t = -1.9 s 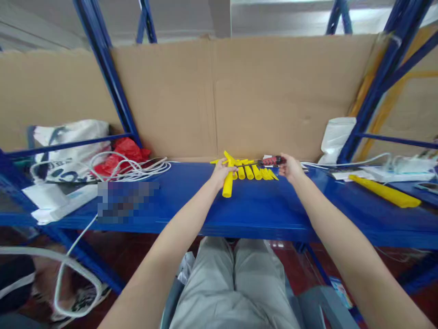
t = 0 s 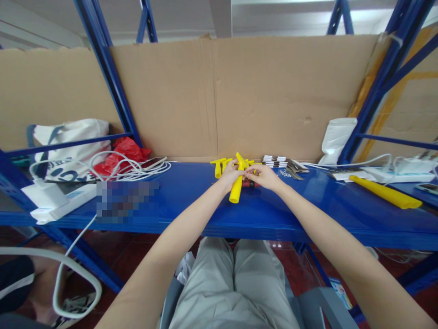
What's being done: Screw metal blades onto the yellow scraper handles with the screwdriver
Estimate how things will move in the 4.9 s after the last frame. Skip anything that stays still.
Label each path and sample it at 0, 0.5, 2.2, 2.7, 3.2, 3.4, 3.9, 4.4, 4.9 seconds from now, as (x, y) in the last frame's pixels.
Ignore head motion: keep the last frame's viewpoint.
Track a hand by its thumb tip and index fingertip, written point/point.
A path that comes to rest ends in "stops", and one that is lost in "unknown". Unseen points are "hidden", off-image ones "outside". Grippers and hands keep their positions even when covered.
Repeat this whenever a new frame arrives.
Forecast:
yellow scraper handle: (237, 181) (237, 181) (271, 172) (266, 171) (261, 170) (252, 172) (237, 159) (242, 167) (247, 169)
metal scraper blade: hidden hidden hidden hidden hidden (278, 164) (296, 165) hidden hidden
left hand: (246, 174)/(240, 160) (247, 173)/(240, 161) (277, 164)/(279, 159) unknown
right hand: (245, 174)/(243, 175) (247, 172)/(246, 173) (289, 160)/(288, 161) (295, 165)/(297, 164) (279, 162)/(282, 163) (273, 163)/(278, 164) (296, 167)/(297, 169) unknown

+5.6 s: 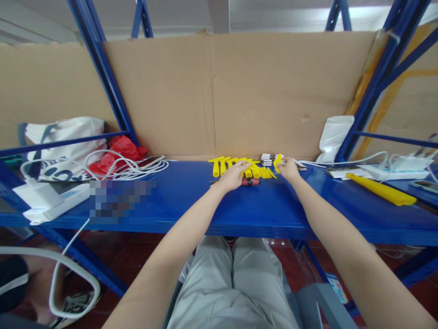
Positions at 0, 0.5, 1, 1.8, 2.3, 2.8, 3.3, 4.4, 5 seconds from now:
yellow scraper handle: (245, 167) (245, 168) (247, 168) (248, 167) (253, 160) (209, 162) (210, 164) stops
yellow scraper handle: (378, 187) (378, 187) (378, 187) (378, 187) (378, 187) (378, 187) (378, 187) (376, 184) (317, 144)
small yellow clamp plate: (278, 163) (270, 171) (269, 173) hidden hidden hidden hidden hidden hidden
left hand: (238, 175)/(253, 164) (240, 175)/(252, 165) (241, 175)/(252, 166) (241, 175)/(251, 161) (241, 169)/(250, 162) (209, 168)/(213, 164) (212, 170)/(213, 165) (222, 165)/(230, 160) (223, 165)/(230, 158)
right hand: (276, 165)/(277, 161) (273, 170)/(272, 170) (272, 170)/(270, 172) (255, 165)/(253, 159) (279, 152)/(277, 153) (272, 157)/(271, 157) (269, 159)/(268, 158) (349, 182)/(353, 178) (312, 148)/(316, 142)

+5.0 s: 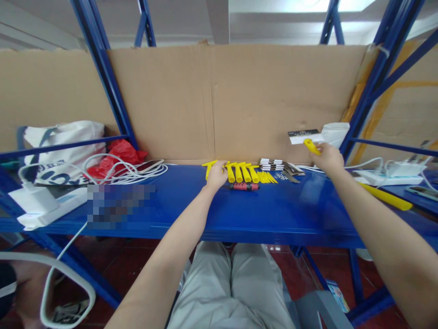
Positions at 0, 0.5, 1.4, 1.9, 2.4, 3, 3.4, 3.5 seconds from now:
yellow scraper handle: (315, 150) (259, 161) (253, 177) (251, 177) (245, 169) (239, 169) stops
black and white card sleeve: (305, 137) (249, 158) (242, 160) (242, 160) (236, 160) stops
left hand: (223, 169)/(230, 162) (241, 171)/(239, 160) (240, 166)/(245, 163) (239, 163)/(245, 163) (221, 152)/(229, 155) (222, 161)/(216, 154) (220, 162)/(211, 155) (221, 162)/(211, 155)
right hand: (311, 153)/(314, 148) (257, 163)/(256, 160) (242, 170)/(246, 160) (245, 165)/(247, 165) (250, 161)/(252, 165) (246, 161)/(249, 166) stops

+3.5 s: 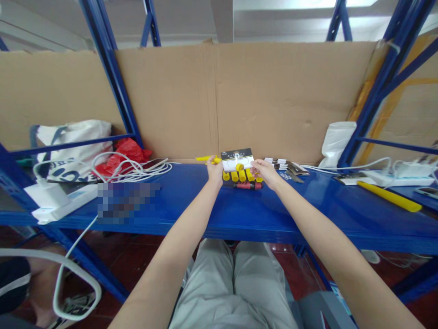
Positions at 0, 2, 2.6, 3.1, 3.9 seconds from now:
red and black screwdriver: (244, 186) (244, 186) (244, 186) (244, 186) (256, 169)
yellow scraper handle: (240, 169) (233, 174) (232, 175) (230, 179) (228, 180)
black and white card sleeve: (237, 160) (296, 166) hidden hidden hidden
left hand: (224, 161)/(214, 154) (239, 166)/(229, 157) (237, 167)/(229, 158) (237, 168)/(240, 168) (236, 170)/(237, 170)
right hand: (247, 160)/(253, 168) (300, 172)/(298, 167) (297, 171)/(295, 166) (269, 162)/(271, 165) (263, 158)/(268, 163)

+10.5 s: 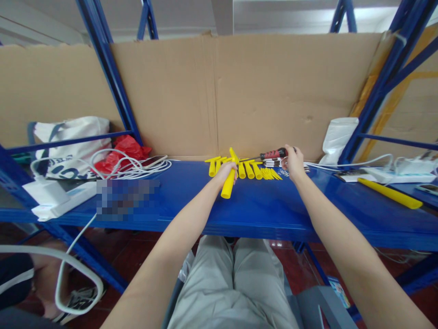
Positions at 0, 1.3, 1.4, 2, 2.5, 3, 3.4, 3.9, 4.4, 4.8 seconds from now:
red and black screwdriver: (272, 154) (271, 157) (271, 157) (271, 156) (271, 156) (271, 157) (271, 158) (270, 158) (269, 162) (268, 164)

